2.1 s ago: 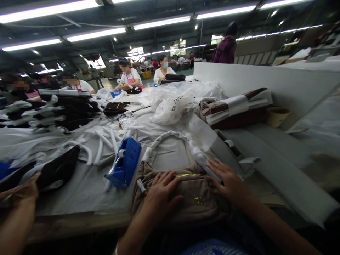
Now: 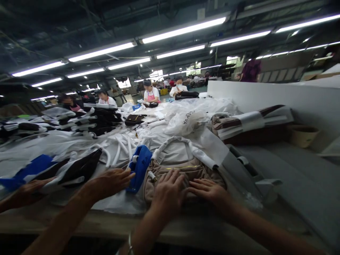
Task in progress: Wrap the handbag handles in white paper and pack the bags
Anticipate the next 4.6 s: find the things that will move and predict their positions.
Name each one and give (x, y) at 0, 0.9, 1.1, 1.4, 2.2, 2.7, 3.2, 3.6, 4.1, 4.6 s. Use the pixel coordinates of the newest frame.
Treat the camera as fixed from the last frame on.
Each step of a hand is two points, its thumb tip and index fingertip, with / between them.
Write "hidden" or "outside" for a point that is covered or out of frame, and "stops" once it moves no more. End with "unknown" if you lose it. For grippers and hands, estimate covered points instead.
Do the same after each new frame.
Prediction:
white foam tube: hidden (148, 137) (157, 135) (176, 152) (185, 177) (185, 179) (185, 178) (185, 178) (183, 179) (181, 146)
white wrapping paper sheet: (214, 146) (214, 146) (214, 146) (214, 146) (204, 141) (180, 152) (169, 130) (185, 145) (161, 157) (161, 157)
left hand: (186, 192)/(185, 181) (184, 192)/(185, 177) (182, 190)/(184, 176) (181, 191)/(181, 173) (178, 187)/(179, 171) (179, 188)/(179, 171) (179, 188)/(179, 172) (178, 188)/(179, 172) (179, 188)/(177, 172) (179, 188)/(176, 169)
right hand: (203, 199)/(186, 190) (149, 141)/(150, 136) (155, 139)/(157, 138) (194, 151)/(193, 153) (209, 143)/(210, 131) (194, 150)/(188, 137) (177, 122)/(174, 114) (192, 143)/(185, 136) (176, 175)/(176, 174) (181, 150)/(178, 145)

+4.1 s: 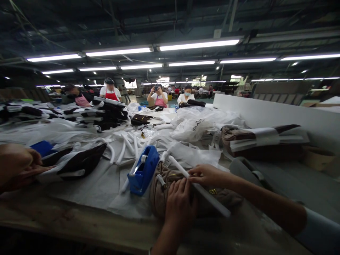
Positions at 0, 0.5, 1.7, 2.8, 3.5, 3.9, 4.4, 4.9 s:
brown handbag bundle: (195, 193) (195, 193) (195, 193) (195, 193) (195, 193) (193, 198) (196, 194) (205, 194)
white foam tube: (198, 186) (195, 151) (184, 154) (188, 155) hidden hidden hidden hidden
white wrapping paper sheet: (197, 156) (197, 156) (197, 156) (193, 150) (196, 148) (239, 197) hidden outside
left hand: (193, 195)/(191, 178) (193, 195)/(191, 175) (193, 195)/(193, 180) (193, 195)/(193, 180) (194, 195)/(193, 180) (195, 196)/(194, 181) (203, 219)/(201, 188) (196, 208)/(207, 191)
right hand: (191, 181)/(188, 179) (195, 155)/(191, 150) (191, 163)/(190, 159) (189, 154)/(192, 155) (195, 147)/(189, 142) (202, 180)/(195, 174) (222, 178)/(216, 174) (221, 238)/(210, 235)

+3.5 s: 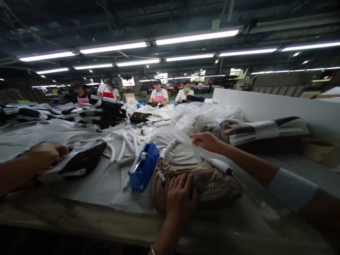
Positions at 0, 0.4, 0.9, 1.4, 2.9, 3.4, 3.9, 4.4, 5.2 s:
brown handbag bundle: (195, 186) (192, 191) (194, 187) (201, 186) (196, 184) (196, 185) (196, 183) (195, 181) (187, 180)
white wrapping paper sheet: (191, 143) (231, 189) hidden outside (252, 229) (247, 229) (256, 224) (264, 214) (256, 190)
left hand: (193, 189)/(193, 174) (194, 189)/(194, 175) (203, 211)/(200, 182) (196, 201)/(206, 185) (191, 204)/(203, 193) (191, 204)/(203, 193) (190, 202)/(199, 190) (187, 201)/(195, 185) (185, 192)/(190, 179)
right hand: (194, 143)/(188, 137) (201, 174)/(194, 169) (221, 171)/(214, 168) (220, 228)/(209, 226) (231, 226)/(224, 227) (235, 221)/(232, 215) (230, 210)/(230, 207) (228, 204)/(223, 202) (313, 212)/(299, 198)

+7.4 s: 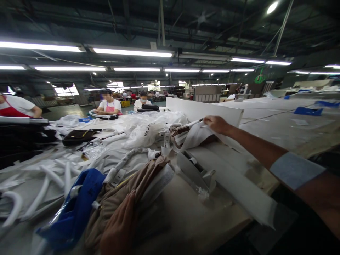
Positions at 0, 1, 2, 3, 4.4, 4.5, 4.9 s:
brown handbag bundle: (129, 198) (117, 169) (133, 188) (137, 196) (141, 194) stops
white wrapping paper sheet: (158, 184) (127, 155) (157, 177) hidden hidden hidden hidden
long white paper strip: (197, 136) (157, 197) (164, 236) (135, 163) (138, 163) (138, 164) (137, 167)
left hand: (132, 210)/(132, 195) (110, 197)/(95, 186) (132, 204)/(132, 187) (144, 214)/(150, 200) stops
right hand: (204, 120)/(203, 124) (172, 236)/(163, 237) (144, 214)/(134, 215) (136, 162)/(140, 158) (140, 148)/(132, 148) (141, 150)/(135, 153) (132, 163)/(133, 162)

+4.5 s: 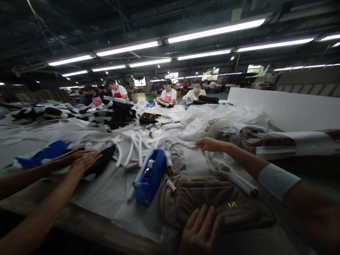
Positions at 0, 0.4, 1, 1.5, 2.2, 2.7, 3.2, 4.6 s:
brown handbag bundle: (212, 202) (213, 202) (207, 201) (209, 201) (207, 201) (205, 199) (207, 201) (209, 203)
long white paper strip: (195, 160) (195, 162) (194, 156) (194, 156) (192, 153) (191, 153) (198, 149) (221, 178)
right hand: (203, 147)/(195, 148) (192, 157)/(192, 156) (197, 174)/(200, 177) (194, 175)/(199, 181) (196, 167)/(198, 161) (194, 161)/(197, 158) (197, 162)/(200, 161) (212, 184)/(207, 180)

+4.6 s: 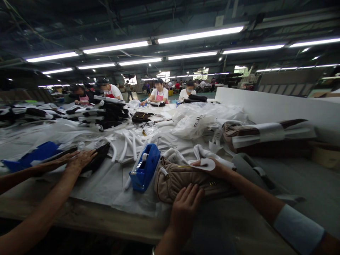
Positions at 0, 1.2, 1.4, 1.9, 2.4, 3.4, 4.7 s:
long white paper strip: (205, 164) (198, 179) (198, 181) (199, 181) (197, 178) (194, 172) (192, 171)
left hand: (198, 201)/(204, 191) (195, 196)/(197, 189) (193, 194)/(194, 185) (195, 197)/(202, 187) (196, 197)/(202, 188) (195, 195)/(201, 186) (195, 195)/(200, 185)
right hand: (197, 169)/(194, 166) (206, 194)/(196, 186) (207, 199)/(196, 192) (201, 160)/(193, 159) (202, 159)/(193, 159) unknown

